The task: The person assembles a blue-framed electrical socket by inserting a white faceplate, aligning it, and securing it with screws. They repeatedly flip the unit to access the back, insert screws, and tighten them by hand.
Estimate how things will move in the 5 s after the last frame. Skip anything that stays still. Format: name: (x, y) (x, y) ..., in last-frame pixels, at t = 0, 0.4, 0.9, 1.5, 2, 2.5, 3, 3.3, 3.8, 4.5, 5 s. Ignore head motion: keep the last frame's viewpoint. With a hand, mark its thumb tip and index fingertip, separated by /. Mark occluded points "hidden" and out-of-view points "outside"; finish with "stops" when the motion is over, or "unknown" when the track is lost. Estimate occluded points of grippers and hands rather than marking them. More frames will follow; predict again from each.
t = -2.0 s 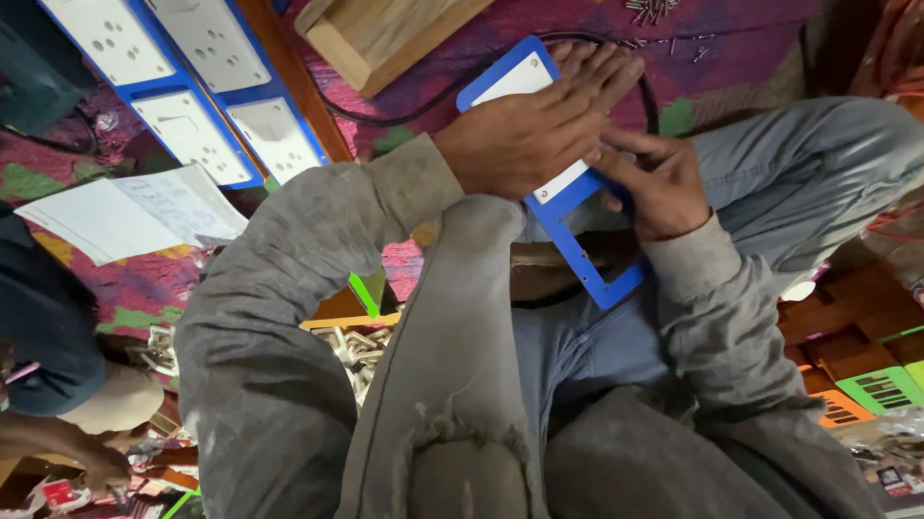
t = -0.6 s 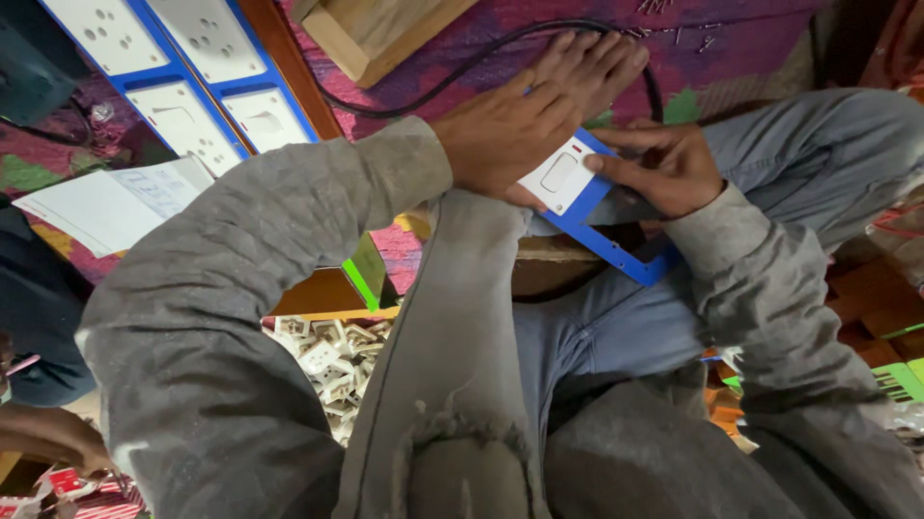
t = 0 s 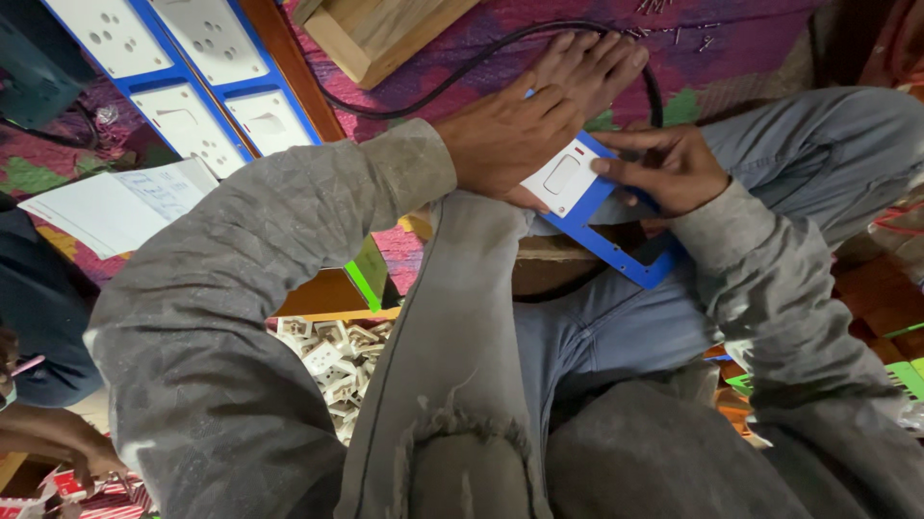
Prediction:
blue frame with white socket faceplate: (585, 199) (584, 198) (623, 176) (656, 176) (677, 139) (653, 115) (639, 124) (617, 111) (638, 152) (647, 165) (645, 172)
left hand: (545, 207)/(584, 95) (556, 202)/(613, 77) (548, 162)/(608, 65) (588, 161)/(521, 127) (556, 115)/(544, 91) (568, 107)/(571, 34) (572, 87)/outside (535, 39)/outside (523, 29)/outside (571, 15)/outside (557, 23)/outside
right hand: (598, 170)/(589, 141) (595, 169)/(591, 141) (645, 124)/(659, 90) (646, 207)/(609, 174) (665, 244)/(620, 220) (612, 248)/(579, 198) (597, 255)/(557, 204) (565, 239)/(514, 195) (572, 251)/(526, 210) (587, 252)/(568, 230) (580, 254)/(565, 236)

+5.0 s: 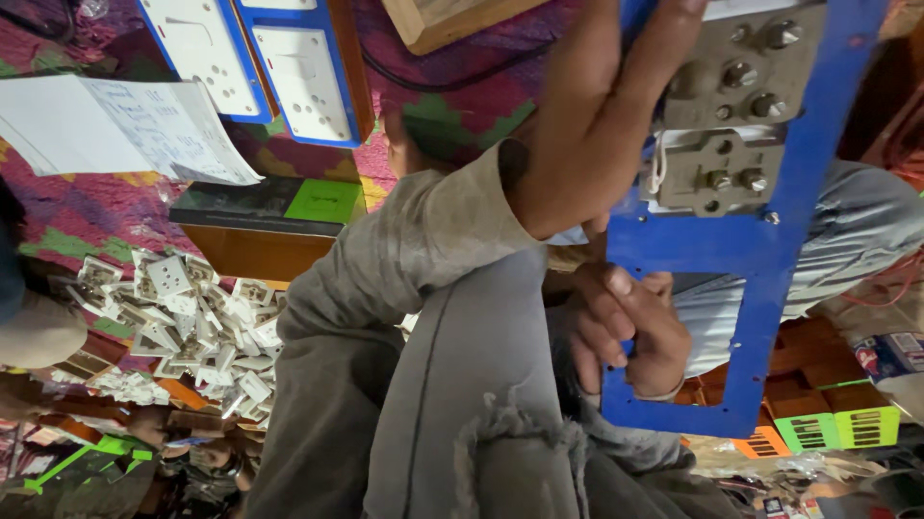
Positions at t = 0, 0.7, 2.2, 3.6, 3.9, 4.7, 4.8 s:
blue frame with white socket faceplate: (722, 202) (711, 177) (695, 182) (647, 65) (681, 58) (623, 78) (613, 73)
left hand: (674, 24)/outside (712, 132)/(752, 65) (710, 150)/(764, 119) (652, 40)/outside (686, 73)/outside outside outside
right hand: (622, 272)/(610, 251) (631, 289)/(591, 238) (622, 298)/(577, 248) outside/(779, 79) outside/(787, 13) (885, 1)/(791, 35) (830, 72)/(770, 87)

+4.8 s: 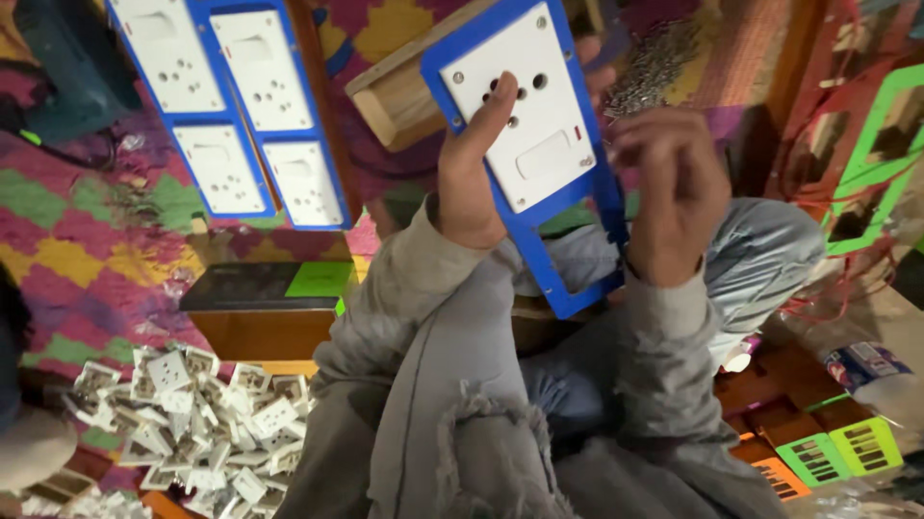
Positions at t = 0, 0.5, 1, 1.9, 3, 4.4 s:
blue frame with white socket faceplate: (531, 151) (547, 151) (536, 163) (547, 161) (590, 107) (535, 109)
small metal screw: hidden hidden (641, 196) (597, 196) hidden hidden
left hand: (502, 82)/(556, 49) (515, 92)/(576, 63) (474, 96)/(566, 60) (543, 169)/(575, 108) (649, 155)/(599, 61) (607, 124)/(580, 70)
right hand: (657, 137)/(632, 149) (650, 159)/(642, 171) (663, 188)/(671, 195) (603, 200)/(626, 166) (619, 133)/(618, 91) (558, 115)/(564, 74)

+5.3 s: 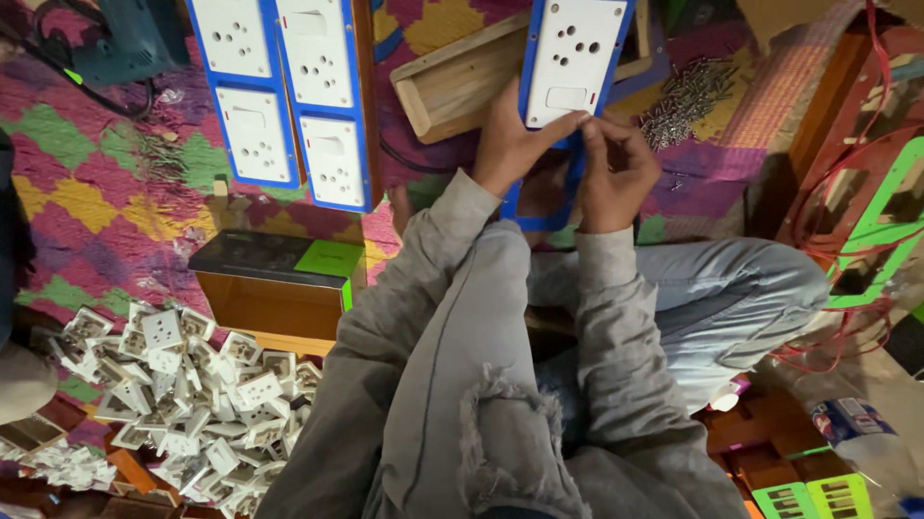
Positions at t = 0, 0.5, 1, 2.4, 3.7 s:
blue frame with white socket faceplate: (563, 94) (564, 99) (569, 101) (538, 100) (574, 145)
left hand: (612, 86)/(585, 41) (619, 94)/(587, 37) (620, 120)/(572, 68) (563, 69)/(549, 56) (580, 194)/(591, 58)
right hand: (583, 79)/(589, 78) (579, 84)/(596, 61) (581, 107)/(575, 111) (618, 112)/(623, 100) (641, 134)/(638, 143)

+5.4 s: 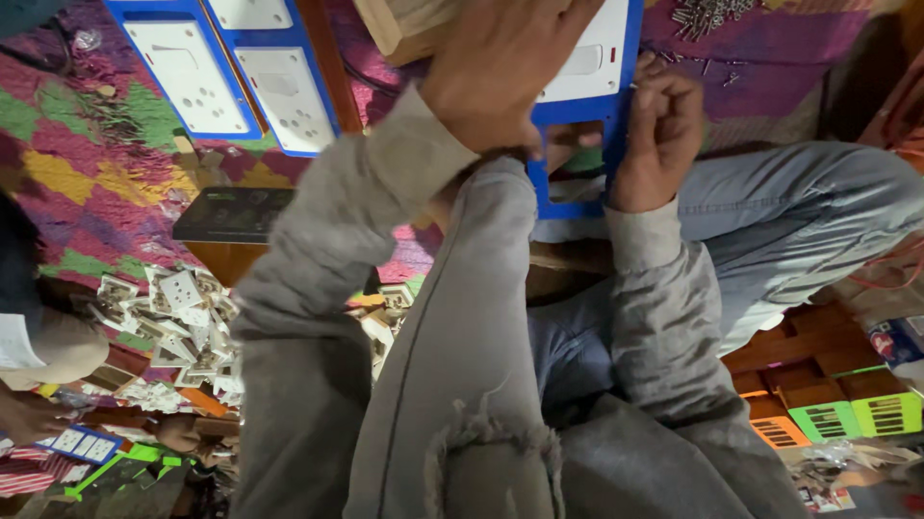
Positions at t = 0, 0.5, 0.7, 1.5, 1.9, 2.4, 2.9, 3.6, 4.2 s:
blue frame with white socket faceplate: (580, 79) (575, 81) (609, 62) (584, 33) (582, 39) (579, 40) (577, 44) (575, 49) (588, 34)
small metal screw: (634, 87) hidden hidden hidden (625, 69) (590, 70) hidden hidden hidden
left hand: (534, 147)/outside (570, 92)/outside (619, 121)/outside (632, 54)/outside (603, 64)/outside (587, 75)/outside (576, 67)/outside (579, 75)/outside (584, 74)/outside
right hand: (647, 71)/(645, 67) (673, 54)/(661, 51) (708, 39)/(683, 49) (657, 19)/(642, 22) (639, 60)/(642, 54) (595, 74)/(610, 75) (586, 53)/(641, 49) (577, 64)/(632, 60) (575, 50)/(635, 33)

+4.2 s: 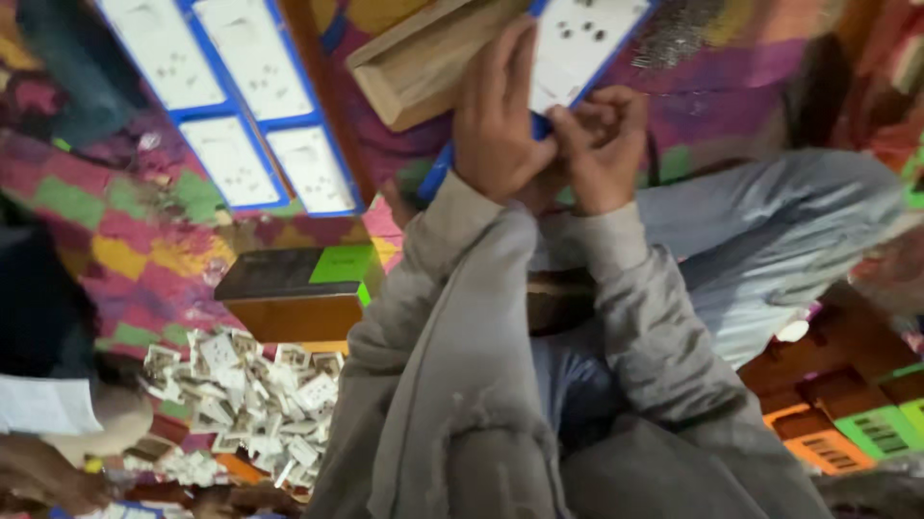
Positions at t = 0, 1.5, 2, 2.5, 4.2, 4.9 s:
blue frame with white socket faceplate: (556, 87) (692, 153) (650, 126) (550, 126) (574, 90) (564, 71)
left hand: (558, 119)/(536, 12) (728, 127)/(738, 94) (672, 117)/(664, 88) (501, 115)/(494, 88) (547, 106)/outside (558, 126)/(527, 1)
right hand: (548, 101)/(596, 81) (723, 164)/(743, 152) (791, 136)/(801, 129) (763, 18)/(733, 15) unknown

